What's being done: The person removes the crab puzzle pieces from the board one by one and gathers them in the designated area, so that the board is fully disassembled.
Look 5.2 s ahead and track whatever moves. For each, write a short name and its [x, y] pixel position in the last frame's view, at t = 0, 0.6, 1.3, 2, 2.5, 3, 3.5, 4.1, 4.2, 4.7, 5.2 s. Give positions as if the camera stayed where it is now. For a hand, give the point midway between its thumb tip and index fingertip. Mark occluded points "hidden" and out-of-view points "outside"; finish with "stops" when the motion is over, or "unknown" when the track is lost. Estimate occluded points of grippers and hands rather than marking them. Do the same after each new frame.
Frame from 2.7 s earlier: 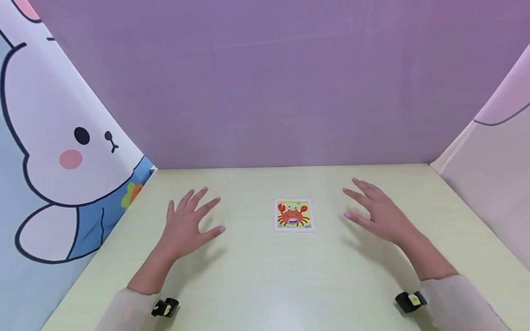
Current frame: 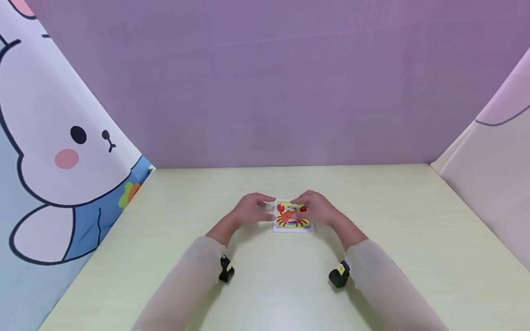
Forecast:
puzzle piece with red crab claw: [281, 207] [281, 207] [281, 206] [280, 203] [276, 200] [267, 197] [256, 194] [248, 191] [246, 191] [243, 194] [242, 196]
left hand: [274, 209] [277, 207] [278, 206] [277, 203] [272, 200] [262, 196] [252, 192] [243, 189] [241, 190] [238, 194] [235, 193]

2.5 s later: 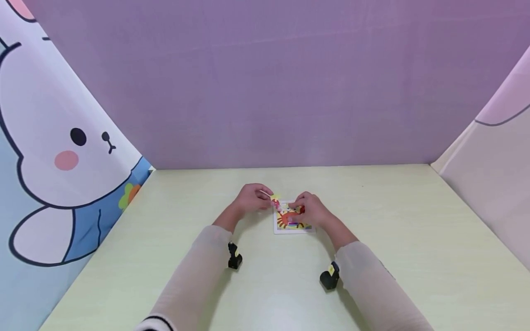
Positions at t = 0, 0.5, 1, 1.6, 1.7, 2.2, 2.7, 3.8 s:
puzzle piece with red crab claw: [275, 200] [267, 198] [256, 194] [247, 192] [245, 192] [242, 195] [241, 197] hidden
left hand: [271, 200] [262, 197] [251, 193] [242, 190] [241, 190] [238, 195] [235, 194] [252, 194]

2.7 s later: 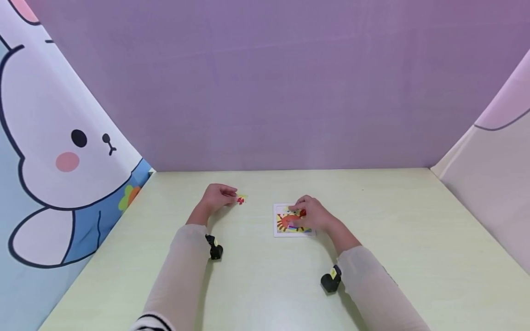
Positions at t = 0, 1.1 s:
left hand: [234, 196] [251, 196]

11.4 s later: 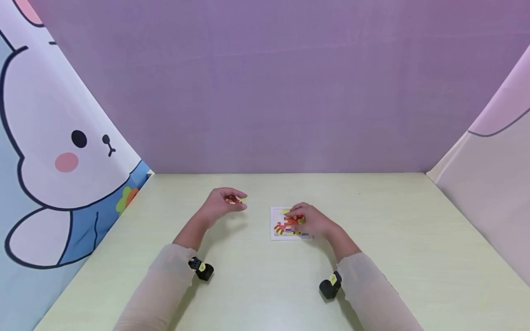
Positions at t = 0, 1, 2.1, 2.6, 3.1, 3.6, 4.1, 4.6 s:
puzzle piece with crab legs: [280, 229] [280, 229] [280, 228] [280, 226] [278, 225] [271, 225] [261, 218] [246, 212]
left hand: [245, 202] [275, 222] [278, 230] [279, 228] [275, 226] [268, 224] [259, 217] [245, 209]

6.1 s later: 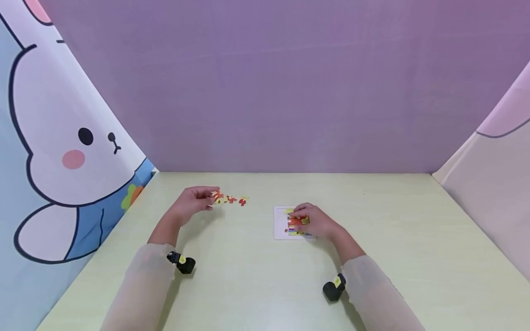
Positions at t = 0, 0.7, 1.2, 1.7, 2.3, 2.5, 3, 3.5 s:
left hand: [215, 195] [213, 195] [214, 195] [211, 196] [210, 197] [210, 196] [213, 195] [226, 199]

